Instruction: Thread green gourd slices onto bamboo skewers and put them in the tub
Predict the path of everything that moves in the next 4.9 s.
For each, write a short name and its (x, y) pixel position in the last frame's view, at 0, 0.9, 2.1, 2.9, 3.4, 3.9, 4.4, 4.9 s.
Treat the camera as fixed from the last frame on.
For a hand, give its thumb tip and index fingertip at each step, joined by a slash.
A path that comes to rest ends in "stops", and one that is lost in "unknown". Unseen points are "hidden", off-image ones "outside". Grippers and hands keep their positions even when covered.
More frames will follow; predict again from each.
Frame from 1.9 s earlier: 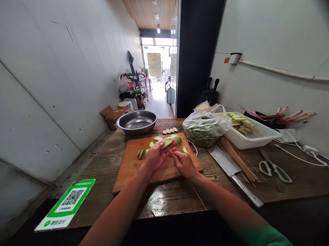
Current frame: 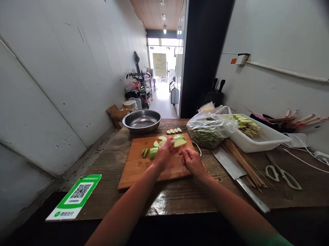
bamboo skewer: (186, 156) (178, 162) (175, 166) stops
green gourd slice: (180, 142) (172, 151) (169, 158) stops
green gourd slice: hidden (155, 136) (153, 140) (153, 141) (156, 141) (157, 141) (158, 142) (160, 141)
left hand: (172, 140)/(175, 139) (153, 138)/(159, 132) (150, 138)/(155, 135) (150, 138)/(155, 135) (154, 139)/(159, 136) (154, 139)/(160, 136) (155, 139)/(161, 135) (157, 140)/(163, 135)
right hand: (182, 150)/(180, 158) (177, 159)/(174, 165) (174, 165)/(172, 170) stops

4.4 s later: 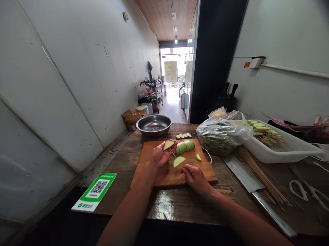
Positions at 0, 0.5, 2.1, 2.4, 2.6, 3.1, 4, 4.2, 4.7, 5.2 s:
bamboo skewer: (185, 169) (185, 169) (192, 161) (197, 159) (197, 160) (195, 160) (192, 161) (191, 162) (185, 169) (185, 169)
green gourd slice: (179, 161) (179, 160) (188, 150) (193, 147) (192, 148) (190, 150) (188, 151) (187, 152) (179, 160) (179, 160)
green gourd slice: (168, 145) (170, 145) (186, 144) (191, 141) (190, 143) (187, 144) (185, 146) (183, 146) (175, 154) (174, 155)
right hand: (183, 168)/(181, 175) (183, 168)/(182, 174) (191, 158)/(188, 164) (195, 155)/(192, 160) (194, 156)/(191, 161) (193, 157)/(190, 163) (191, 158)/(188, 164) (190, 159)/(187, 166) (185, 167)/(183, 174) (185, 168)/(183, 174)

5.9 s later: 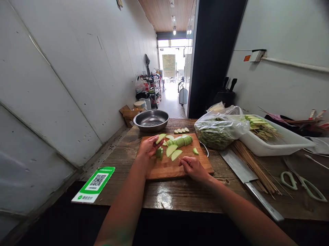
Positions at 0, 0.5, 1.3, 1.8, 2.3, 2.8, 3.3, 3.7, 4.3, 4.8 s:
green gourd slice: (171, 150) (171, 150) (172, 150) (172, 149) (172, 148) (171, 148) (172, 148) (173, 147) (175, 143) (173, 145)
green gourd slice: (160, 138) (160, 138) (162, 139) (164, 139) (164, 138) (163, 138) (165, 139) (169, 141) (172, 137) (170, 138)
left hand: (159, 137)/(158, 136) (158, 137)/(157, 135) (160, 137)/(160, 136) (162, 138)/(162, 137) (160, 133)/(165, 134) (159, 133)/(165, 131) (161, 134)/(168, 132) (165, 134)/(172, 133) (170, 136)/(171, 137) (171, 138)/(171, 138)

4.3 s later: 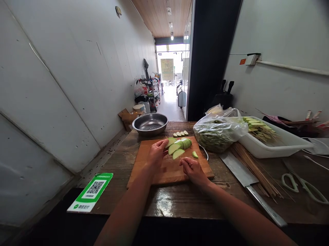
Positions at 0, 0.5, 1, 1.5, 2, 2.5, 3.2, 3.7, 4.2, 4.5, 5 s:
bamboo skewer: (183, 163) (182, 163) (184, 161) (184, 158) (182, 157) (182, 162) (182, 162) (188, 157) (187, 158) (180, 166) (179, 168)
green gourd slice: (178, 154) (177, 155) (180, 151) (183, 148) (179, 147) (178, 153) (177, 154) (185, 148) (183, 148) (175, 157) (174, 160)
green gourd slice: (174, 148) (172, 149) (176, 145) (177, 144) (174, 139) (172, 144) (173, 149) (183, 142) (180, 143) (170, 152) (168, 156)
green gourd slice: (171, 141) (169, 142) (173, 138) (175, 137) (171, 133) (168, 139) (170, 142) (180, 136) (178, 137) (166, 147) (164, 150)
green gourd slice: hidden hidden hidden hidden hidden hidden hidden hidden (163, 149) (155, 140) (154, 143)
left hand: (168, 141)/(170, 141) (169, 142)/(170, 142) (173, 141)/(175, 141) (183, 147)/(184, 148) (181, 146)/(181, 147) (174, 141)/(175, 141) (168, 140)/(170, 138) unknown
right hand: (182, 161)/(181, 167) (181, 162)/(179, 168) (182, 159)/(181, 165) (183, 157)/(183, 164) (181, 159)/(181, 166) (181, 161)/(179, 168) (181, 162)/(180, 169) (186, 156)/(184, 162) (185, 157)/(184, 163) (180, 165)/(179, 172) (179, 168)/(178, 176)

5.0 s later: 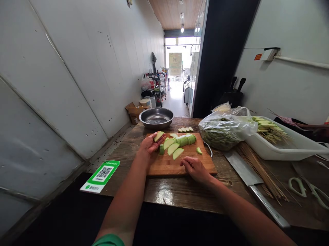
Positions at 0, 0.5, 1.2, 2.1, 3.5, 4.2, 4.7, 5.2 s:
green gourd slice: (159, 136) (159, 136) (159, 136) (158, 136) (164, 133) (166, 135) (167, 135) (169, 136)
left hand: (158, 134)/(159, 132) (158, 134)/(159, 132) (158, 133)/(159, 132) (157, 133)/(158, 131) (161, 133)/(166, 130) (164, 134)/(170, 130) (166, 134)/(171, 130) (167, 134)/(172, 130)

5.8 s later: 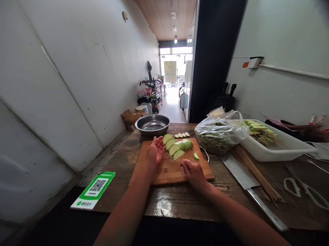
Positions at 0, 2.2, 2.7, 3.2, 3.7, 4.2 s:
bamboo skewer: hidden (282, 176) (268, 184) (193, 168) (190, 163) (180, 167)
green gourd slice: hidden (160, 156) (160, 156) (164, 155) (166, 137) (163, 141)
left hand: (156, 137)/(161, 137) (161, 162)/(165, 151) (162, 162)/(167, 152) (166, 162)/(170, 150) (163, 138)/(169, 135) (159, 140)/(166, 137)
right hand: (183, 163)/(181, 169) (278, 181)/(285, 183) (262, 187)/(260, 184) (189, 158)/(184, 159) (188, 162)/(183, 152) (180, 168)/(174, 163)

